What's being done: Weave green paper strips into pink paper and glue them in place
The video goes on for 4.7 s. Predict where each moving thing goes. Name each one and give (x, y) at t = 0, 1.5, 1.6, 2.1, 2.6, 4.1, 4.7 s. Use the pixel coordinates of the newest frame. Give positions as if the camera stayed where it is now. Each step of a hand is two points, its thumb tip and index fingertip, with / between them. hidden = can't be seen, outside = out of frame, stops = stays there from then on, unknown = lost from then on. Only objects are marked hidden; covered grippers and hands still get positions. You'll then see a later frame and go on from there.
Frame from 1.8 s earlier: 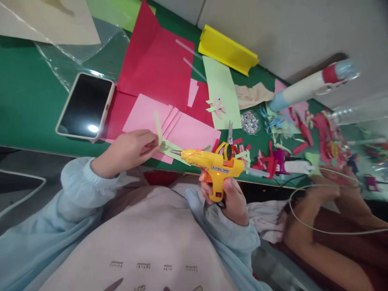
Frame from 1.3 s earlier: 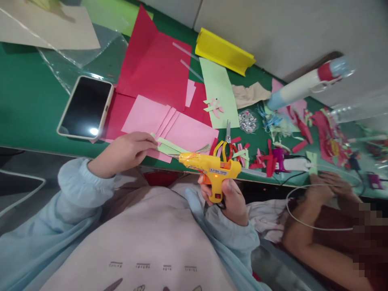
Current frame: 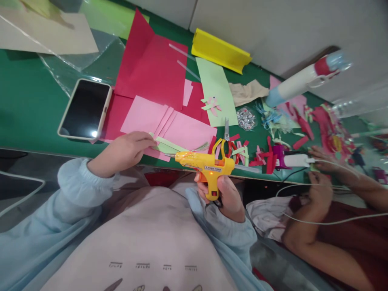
yellow hot glue gun: (208, 166) (217, 164) (217, 164) (205, 161) (184, 149) stops
left hand: (144, 146)/(157, 147) (162, 142)/(163, 140) (161, 142)/(162, 140) (160, 137)/(152, 139) (156, 134)/(155, 140) stops
right hand: (220, 175)/(197, 180) (228, 175)/(205, 178) (229, 175)/(206, 178) (214, 169)/(196, 174) (189, 154)/(181, 163) (186, 155)/(186, 169) (188, 154)/(183, 167)

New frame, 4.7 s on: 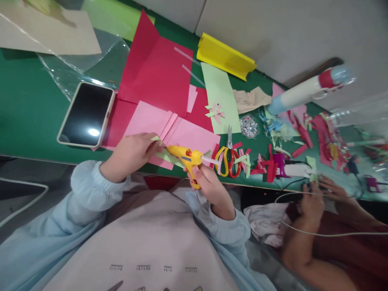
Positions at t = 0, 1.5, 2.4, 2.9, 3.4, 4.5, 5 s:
yellow hot glue gun: (189, 158) (186, 157) (185, 157) (187, 156) (187, 157) (225, 164) (223, 165)
left hand: (160, 143)/(158, 146) (159, 143)/(159, 145) (159, 143)/(158, 145) (159, 143)/(159, 145) (160, 143)/(159, 146) (154, 149)/(160, 151) (154, 151)/(159, 149)
right hand: (193, 165)/(186, 176) (190, 165)/(190, 179) (190, 164)/(184, 173) (190, 162)/(184, 173) (191, 164)/(185, 174) (240, 177)/(214, 181) (235, 177)/(210, 181)

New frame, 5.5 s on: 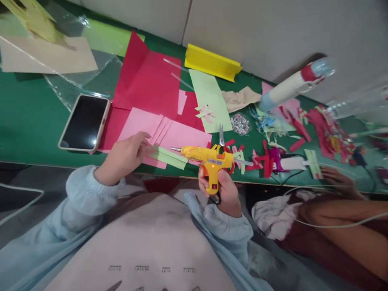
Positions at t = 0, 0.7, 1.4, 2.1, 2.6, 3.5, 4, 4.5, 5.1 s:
yellow hot glue gun: (210, 159) (177, 147) (170, 141) (171, 140) (171, 144) (199, 134) (201, 132) (204, 135) (204, 135)
left hand: (141, 147)/(149, 138) (140, 165)/(154, 160) (152, 170)/(159, 162) (156, 173)/(162, 168) (147, 173)/(154, 166) (156, 180)/(154, 183) (156, 183)/(164, 187) (151, 174)/(146, 179) (133, 153)/(140, 139)
right hand: (220, 169)/(202, 174) (186, 155)/(172, 162) (176, 146)/(167, 156) (177, 146)/(167, 154) (178, 150)/(174, 166) (199, 143)/(200, 141) (203, 142)/(207, 132) (159, 162)/(163, 153) (161, 157)/(159, 158)

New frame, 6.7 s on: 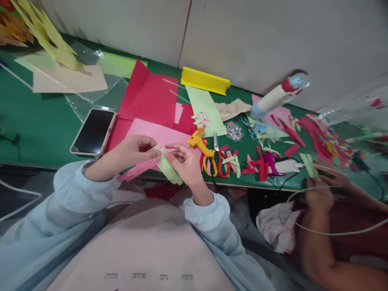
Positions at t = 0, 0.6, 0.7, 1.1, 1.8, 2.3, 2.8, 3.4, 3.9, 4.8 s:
left hand: (162, 153)/(149, 156) (163, 155)/(151, 161) (163, 157)/(150, 162) (160, 158)/(151, 163) (160, 157)/(151, 163) (162, 156)/(152, 162) (159, 155)/(147, 162) (162, 159)/(156, 150) (160, 168)/(158, 154) (159, 166)/(154, 171)
right hand: (163, 153)/(164, 148) (164, 155)/(160, 154) (163, 155)/(161, 155) (162, 154)/(161, 155) (160, 155)/(159, 153) (161, 155)/(160, 154) (160, 159)/(161, 160) (161, 161)/(162, 164) (165, 154)/(166, 155) (160, 159)/(169, 162)

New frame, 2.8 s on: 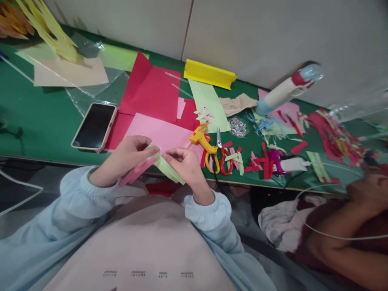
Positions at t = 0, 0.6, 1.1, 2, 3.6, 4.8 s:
woven green and pink paper strips: (157, 154) (156, 153) (160, 152) (168, 153) (162, 153) (144, 134)
left hand: (160, 150)/(148, 157) (162, 155)/(157, 146) (161, 164)/(159, 150) (160, 162)/(155, 167) (168, 150)/(160, 152) (143, 130)/(138, 134)
right hand: (160, 154)/(162, 156) (162, 156)/(163, 160) (166, 150)/(167, 151) (161, 154)/(170, 158) (174, 170)/(172, 150) (185, 160)/(191, 144)

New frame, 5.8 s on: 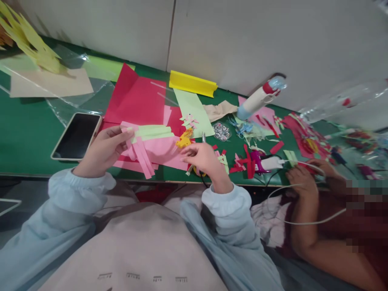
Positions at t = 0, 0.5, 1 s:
woven green and pink paper strips: (136, 134) (135, 144) (146, 154)
left hand: (134, 132)/(131, 136) (135, 142)/(130, 143) (147, 152)/(140, 155)
right hand: (181, 158)/(181, 156) (158, 192)/(164, 196) (159, 170)/(159, 167)

